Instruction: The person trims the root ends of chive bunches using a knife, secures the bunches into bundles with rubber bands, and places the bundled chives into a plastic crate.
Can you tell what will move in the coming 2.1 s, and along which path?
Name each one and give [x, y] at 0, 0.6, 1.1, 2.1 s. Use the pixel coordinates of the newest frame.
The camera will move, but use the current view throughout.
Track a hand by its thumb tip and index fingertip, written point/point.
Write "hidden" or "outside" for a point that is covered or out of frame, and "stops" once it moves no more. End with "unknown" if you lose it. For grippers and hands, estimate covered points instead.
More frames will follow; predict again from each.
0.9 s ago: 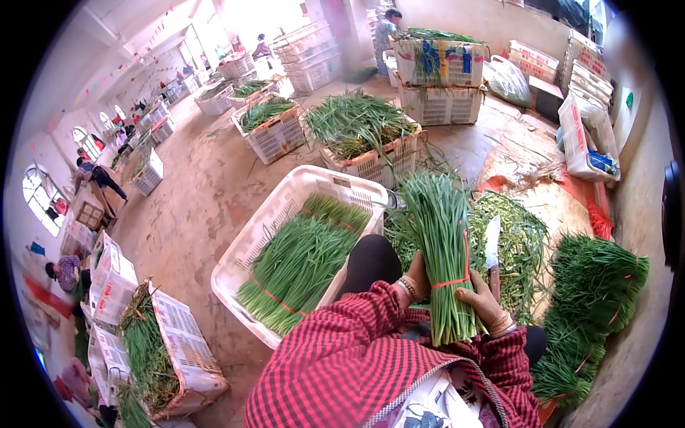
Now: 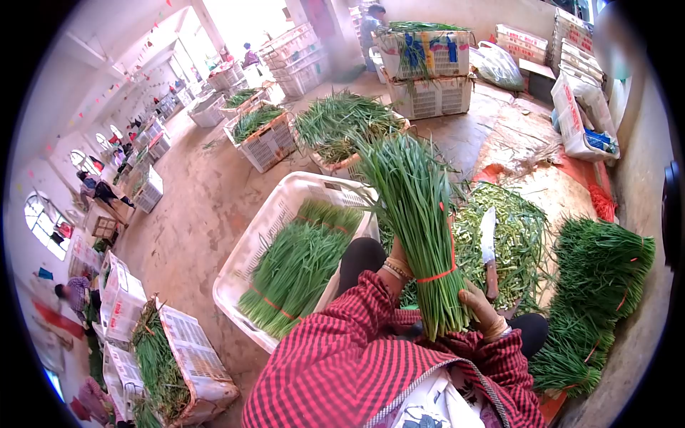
rubber-banded chive bundle: [424, 238] [459, 221] [457, 255] [455, 254]
left hand: [414, 212]/[438, 209] [450, 222]/[447, 209] [437, 219]/[449, 224] [438, 219]/[450, 226]
right hand: [462, 291]/[448, 278] [449, 241]/[464, 215] [527, 243]/[527, 240] [496, 242]/[501, 229]

